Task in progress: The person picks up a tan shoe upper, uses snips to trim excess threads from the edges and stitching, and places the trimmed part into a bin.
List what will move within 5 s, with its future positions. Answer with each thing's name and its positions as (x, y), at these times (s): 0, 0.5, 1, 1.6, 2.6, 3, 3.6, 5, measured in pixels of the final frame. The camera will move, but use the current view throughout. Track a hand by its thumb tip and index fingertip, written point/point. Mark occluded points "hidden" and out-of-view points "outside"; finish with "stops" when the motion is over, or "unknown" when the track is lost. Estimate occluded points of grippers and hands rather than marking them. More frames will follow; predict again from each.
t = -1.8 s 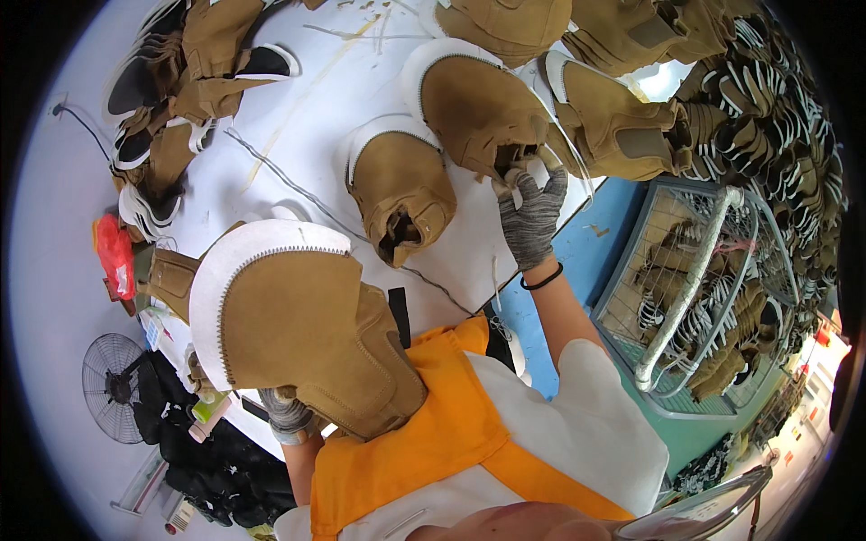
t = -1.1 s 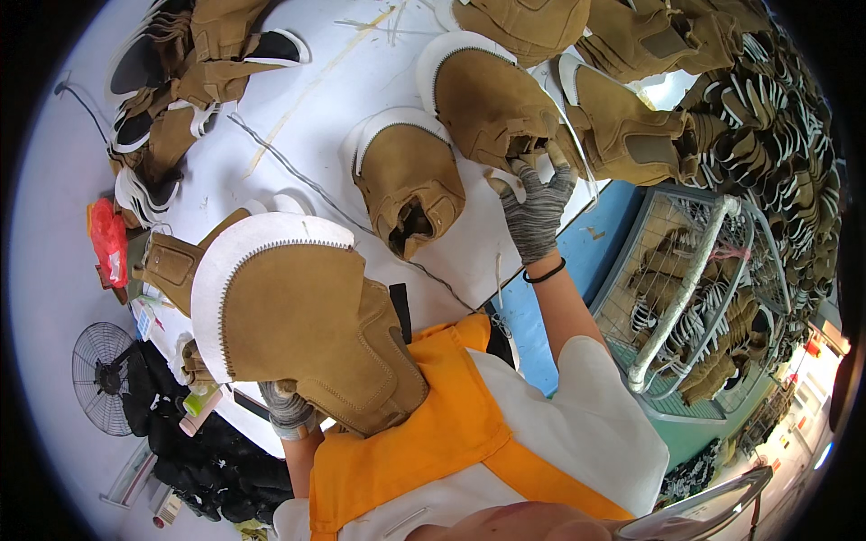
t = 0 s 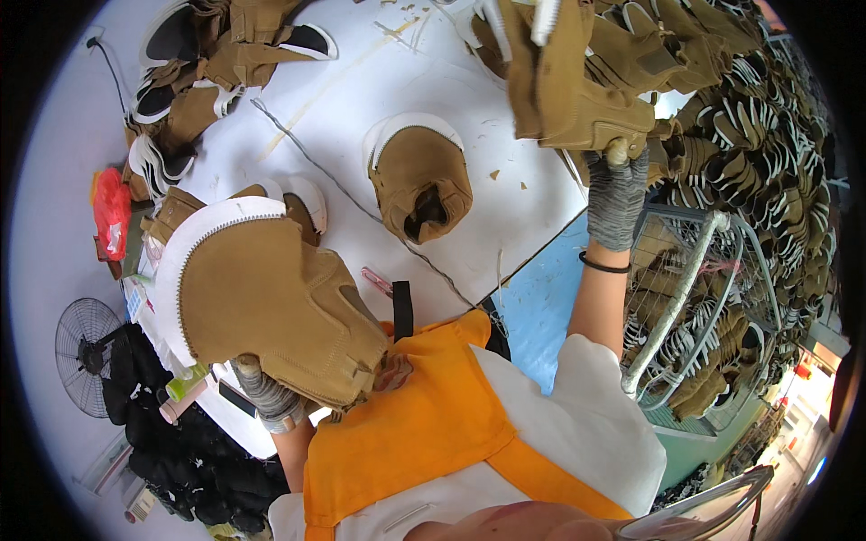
tan shoe upper with white rim: (271, 300) (250, 333) (269, 371) (260, 400) (236, 318) (201, 307) (214, 325) hidden
tan shoe upper with white rim: (575, 88) (594, 194) (574, 224) (470, 340) (346, 328) (327, 312) (331, 297) (632, 228)
nested tan shoe uppers: hidden hidden hidden (412, 265) (283, 279) (246, 259) (254, 276) (487, 119)
left hand: (240, 357)/(244, 313) (249, 385)/(245, 339) (245, 412)/(255, 363) (282, 436)/(290, 394) (294, 360)/(323, 305) (317, 372)/(307, 325) (322, 373)/(302, 317) (455, 120)/(455, 123)
right hand: (622, 145)/(627, 119) (590, 318)/(695, 289) (638, 321)/(597, 274) (559, 399)/(545, 325) (421, 394)/(452, 324) (399, 383)/(427, 356) (414, 362)/(437, 329) (645, 302)/(639, 278)

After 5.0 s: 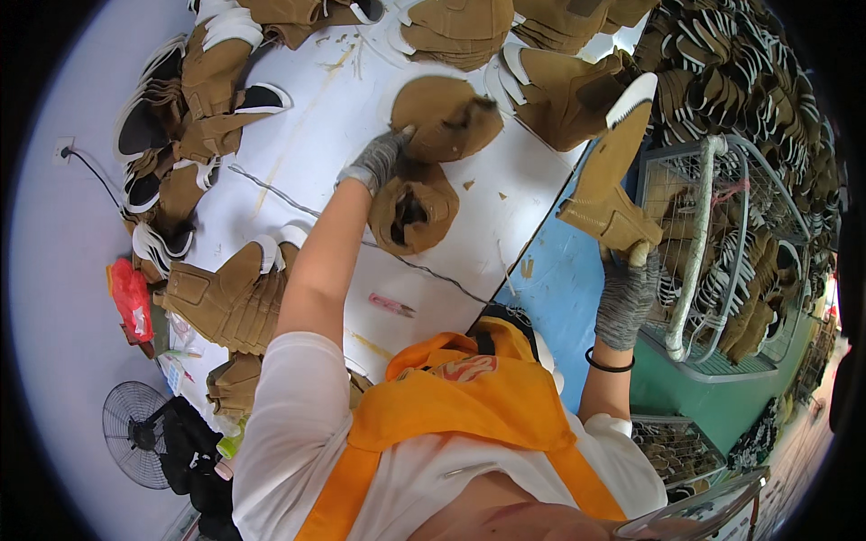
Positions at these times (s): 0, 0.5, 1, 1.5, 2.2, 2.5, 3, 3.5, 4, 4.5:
tan shoe upper with white rim: (612, 176) (565, 158) (240, 289) (276, 352) (268, 374) (287, 385) (296, 318) (284, 293) (294, 425) (353, 385)
left hand: (413, 131)/(417, 133) (369, 139)/(374, 123) (271, 416)/(258, 349) (286, 444)/(286, 402) (242, 469)/(245, 405) (260, 453)/(267, 392) (246, 407)/(258, 368) (259, 417)/(269, 384) (289, 491)/(290, 470) (325, 431)/(331, 419)
right hand: (650, 249)/(639, 226) (620, 265)/(615, 231) (363, 410)/(349, 405) (307, 404)/(291, 345) (290, 406)/(285, 352) (265, 431)/(247, 411) (337, 327)/(332, 294) (340, 251)/(323, 257) (309, 445)/(313, 425) (363, 390)/(373, 378)

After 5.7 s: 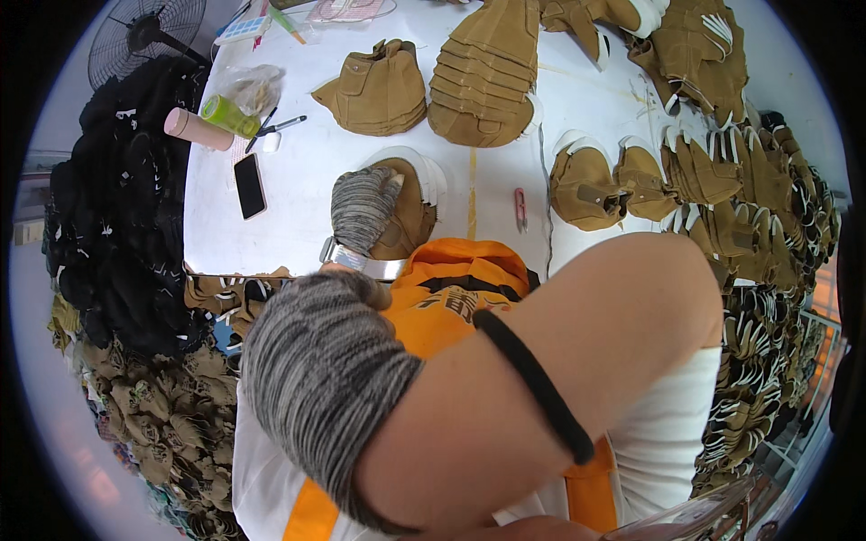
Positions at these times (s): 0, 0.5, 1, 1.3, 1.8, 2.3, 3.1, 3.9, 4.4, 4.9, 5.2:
tan shoe upper with white rim: (403, 210) (401, 182) (402, 191) (389, 194) (383, 203) stops
tan shoe upper with white rim: (372, 88) (372, 88) (372, 88) (372, 88) (361, 93) (339, 43) (466, 73) (649, 255) (711, 144) (525, 77) (553, 92)
left hand: (394, 187)/(383, 177) (395, 190)/(384, 184) (397, 184)/(387, 179) (402, 180)/(394, 177) (385, 161)/(362, 140) (372, 115)/(334, 92) (382, 84)/(425, 66) (606, 164)/(615, 180) (607, 226)/(597, 237) (511, 169)/(502, 179) (489, 177)/(496, 167)
right hand: (383, 278)/(392, 246) (407, 297)/(395, 268) (419, 283)/(394, 262) (443, 176)/(419, 155) (395, 58)/(395, 44) outside (602, 83)/(623, 42) (667, 309)/(682, 289) (678, 204)/(689, 189) (604, 104)/(587, 98) (652, 83)/(621, 71)

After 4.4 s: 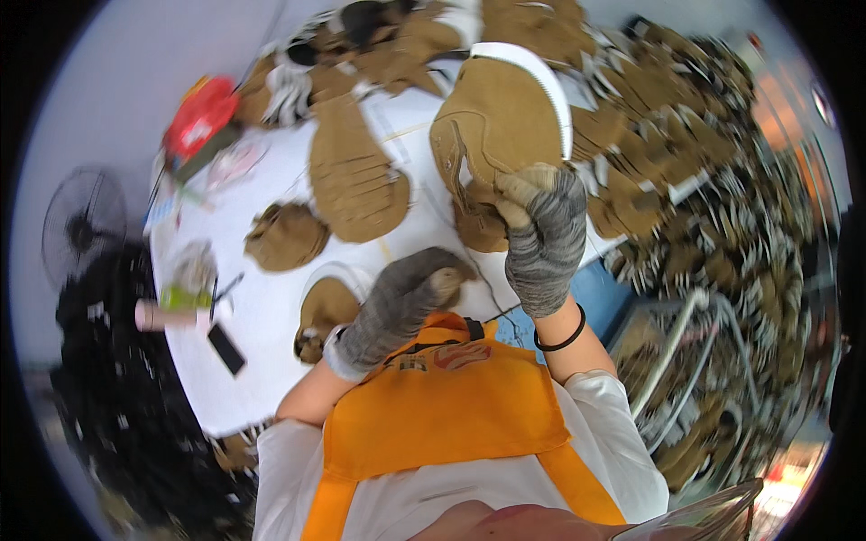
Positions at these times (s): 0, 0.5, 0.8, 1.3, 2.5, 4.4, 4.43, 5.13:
tan shoe upper with white rim: (498, 135) (341, 193) (361, 193) (367, 221) (330, 207) (284, 214) (283, 215) (302, 227)
left hand: (447, 268)/(459, 275) (359, 268)/(365, 275) (344, 285)/(357, 268) (356, 335)/(368, 316) (311, 247)/(328, 209) (243, 239)/(285, 199) (241, 238)/(284, 198) (237, 246)/(284, 200)
right hand: (498, 208)/(500, 188) (388, 181)/(383, 180) (418, 130)/(399, 135) (430, 132)/(410, 138) (401, 247)/(409, 146) (370, 288)/(357, 212) (372, 261)/(372, 187) (377, 223)/(382, 221)

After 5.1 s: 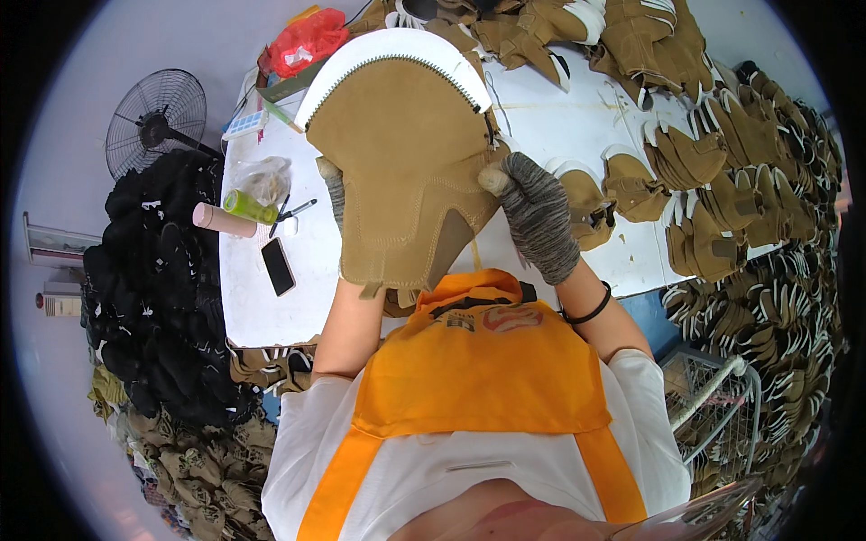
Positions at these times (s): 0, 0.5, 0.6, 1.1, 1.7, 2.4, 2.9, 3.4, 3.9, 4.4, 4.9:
pink thread snips: (522, 245) (522, 245) (522, 245) (522, 245) (522, 245) (520, 241) (525, 198) (492, 191) (477, 192) (485, 189) (527, 247)
left hand: (332, 165)/(391, 134) (321, 169)/(371, 132) unknown
right hand: (482, 181)/(486, 181) (518, 153)/(501, 163) (525, 147)/(502, 158) (496, 173)/(494, 170) (523, 166)/(504, 176) (520, 246)/(525, 237) (540, 182)/(520, 184) (496, 202)/(486, 181) (486, 201)/(480, 185) (491, 197)/(483, 177) (531, 257)/(535, 241)

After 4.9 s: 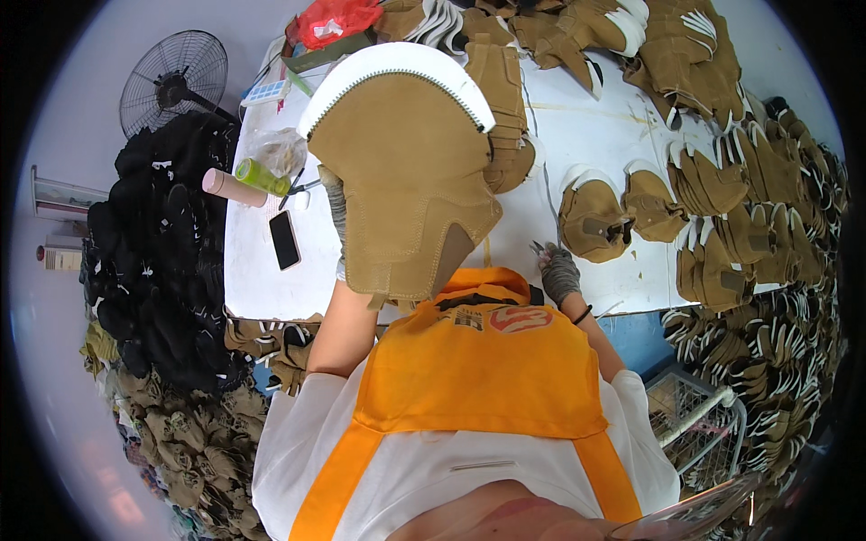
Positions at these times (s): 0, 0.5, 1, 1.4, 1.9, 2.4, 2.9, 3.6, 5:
tan shoe upper with white rim: hidden (430, 183) (435, 189) (444, 177) (500, 206) (330, 253) (390, 248) (404, 257) (381, 248)
right hand: (541, 261)/(547, 245) (457, 217)/(518, 124) (477, 193)/(518, 128) (510, 207)/(511, 168) (552, 185)/(559, 164) (362, 228)/(362, 223) (419, 236)/(420, 232) (432, 258)/(439, 256) (384, 140)/(386, 126)

